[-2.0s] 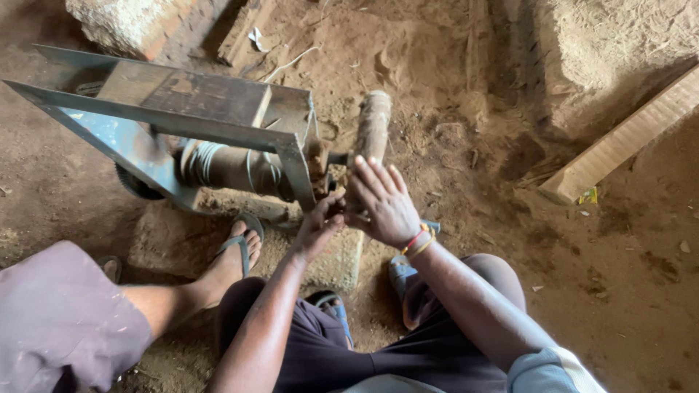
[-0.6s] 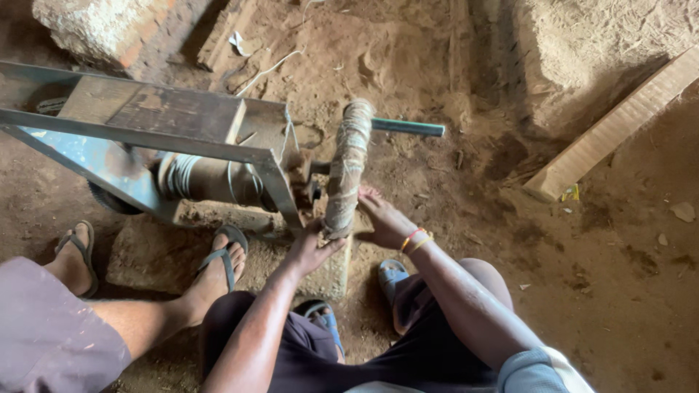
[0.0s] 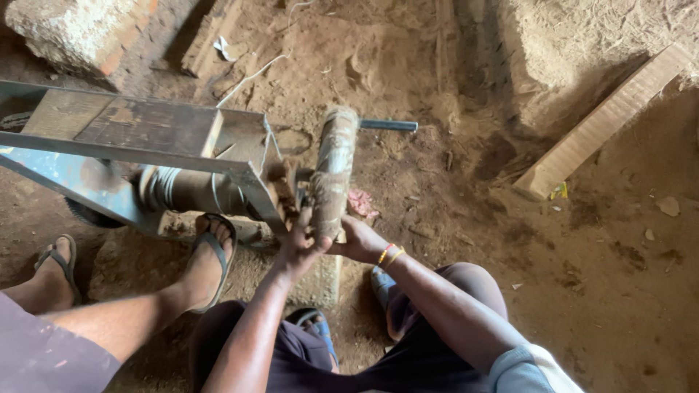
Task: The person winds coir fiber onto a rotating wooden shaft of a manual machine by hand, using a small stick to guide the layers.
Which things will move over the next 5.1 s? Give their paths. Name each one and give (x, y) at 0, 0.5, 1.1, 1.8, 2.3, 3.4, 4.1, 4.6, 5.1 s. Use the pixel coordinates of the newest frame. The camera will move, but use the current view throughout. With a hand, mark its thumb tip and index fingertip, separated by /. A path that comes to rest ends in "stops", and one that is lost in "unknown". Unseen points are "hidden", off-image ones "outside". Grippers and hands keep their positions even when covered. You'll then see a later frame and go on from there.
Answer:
left hand: (323, 243)/(323, 200) (337, 252)/(320, 218) (325, 235)/(318, 218) (320, 219)/(314, 194) (336, 250)/(324, 222) (339, 241)/(323, 214) (336, 240)/(322, 216) (322, 231)/(322, 204) (335, 247)/(326, 209)
right hand: (325, 249)/(321, 219) (345, 208)/(348, 177) (323, 241)/(347, 186) (325, 247)/(333, 203) (330, 230)/(335, 178) (343, 176)/(342, 145) (357, 186)/(362, 148) (338, 248)/(333, 211) (347, 202)/(348, 172)

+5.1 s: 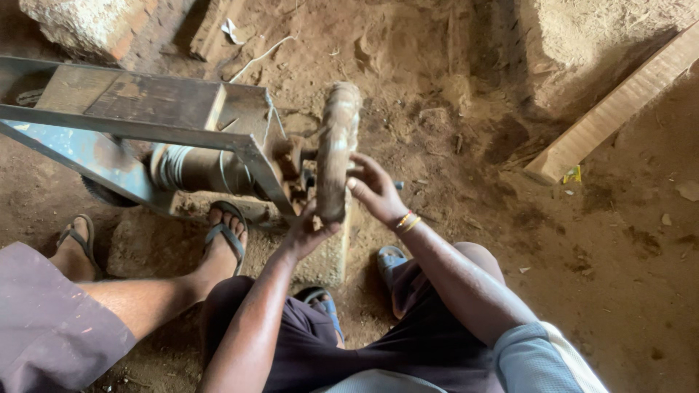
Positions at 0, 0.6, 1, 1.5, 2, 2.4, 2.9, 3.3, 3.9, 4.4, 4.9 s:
left hand: (336, 230)/(328, 193) (337, 222)/(333, 201) (324, 206)/(320, 196) (317, 202)/(328, 197) (326, 212)/(330, 195) (336, 224)/(337, 203) (322, 211)/(327, 193) (327, 219)/(330, 186) (343, 225)/(329, 195) (336, 224)/(337, 198) (346, 235)/(333, 203)
right hand: (348, 185)/(349, 156) (318, 250)/(317, 205) (318, 251)/(313, 212) (324, 243)/(313, 211) (324, 213)/(334, 159) (322, 229)/(318, 195) (323, 234)/(316, 202) (333, 201)/(330, 164) (348, 207)/(348, 173) (338, 234)/(334, 195) (343, 198)/(338, 179)

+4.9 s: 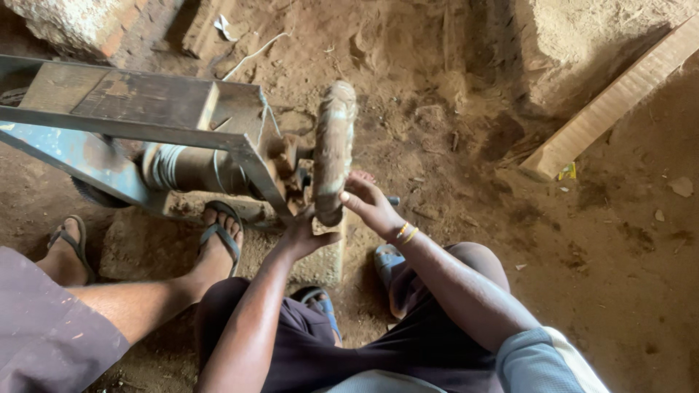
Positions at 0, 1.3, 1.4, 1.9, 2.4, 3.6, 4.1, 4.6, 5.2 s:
left hand: (342, 235)/(329, 203) (306, 202)/(327, 191) (304, 201)/(326, 188) (335, 226)/(327, 198) (325, 222)/(321, 199) (338, 227)/(314, 195) (315, 216)/(319, 182) (339, 225)/(329, 200) (316, 203)/(320, 188)
right hand: (339, 199)/(334, 178) (317, 243)/(307, 212) (319, 235)/(308, 208) (332, 192)/(326, 162) (317, 234)/(309, 207) (345, 187)/(362, 145) (350, 190)/(363, 146) (330, 214)/(340, 168) (311, 241)/(307, 203)

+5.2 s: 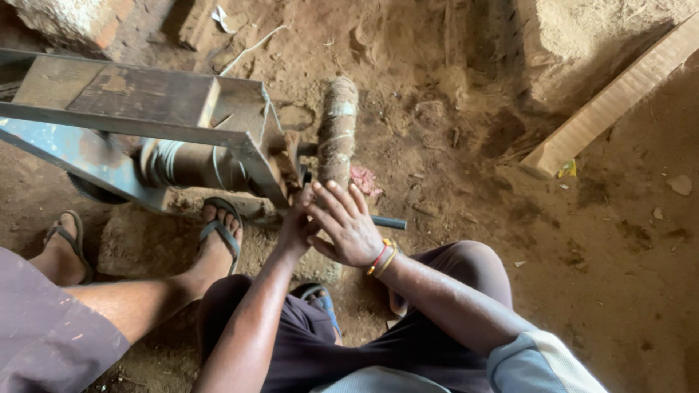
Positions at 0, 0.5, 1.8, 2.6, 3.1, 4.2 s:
fiber-wrapped handwheel with metal crank handle: (335, 147) (340, 150) (338, 153) (335, 160) stops
left hand: (316, 202)/(321, 187) (316, 204)/(329, 193) (333, 205)/(322, 179) (337, 224)/(319, 178) (344, 226)/(321, 186) (348, 249)/(328, 198)
right hand: (312, 241)/(308, 202) (319, 229)/(312, 187) (331, 209)/(338, 170) (346, 200)/(346, 163) (338, 244)/(326, 206) (346, 214)/(335, 177)

